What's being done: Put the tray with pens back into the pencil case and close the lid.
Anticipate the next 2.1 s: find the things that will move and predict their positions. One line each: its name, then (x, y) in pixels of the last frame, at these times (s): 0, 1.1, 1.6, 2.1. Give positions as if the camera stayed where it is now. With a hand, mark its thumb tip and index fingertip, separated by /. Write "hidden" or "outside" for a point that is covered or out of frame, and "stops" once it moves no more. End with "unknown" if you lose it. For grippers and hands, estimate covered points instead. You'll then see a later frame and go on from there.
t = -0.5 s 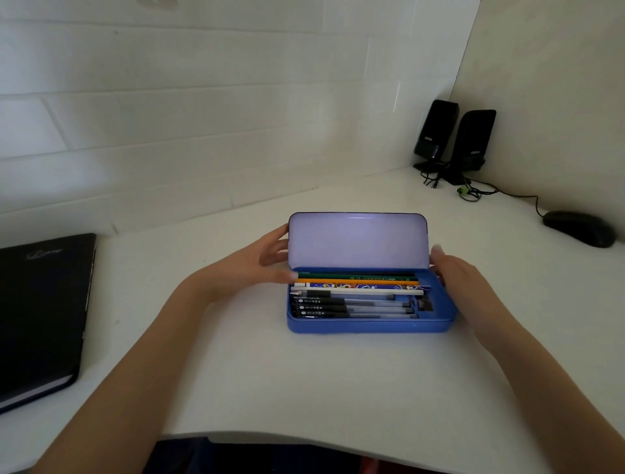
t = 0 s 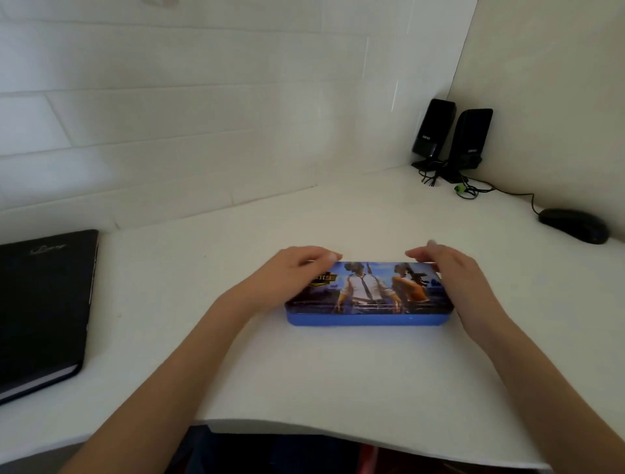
blue pencil case with printed lid: (369, 291) (328, 281) (177, 230) (166, 224)
left hand: (333, 256)/(345, 258) (312, 302)/(311, 253) (191, 243)/(150, 218) (178, 240)/(141, 216)
right hand: (426, 241)/(405, 256) (346, 295)/(346, 254) (184, 238)/(180, 215) (183, 227)/(169, 215)

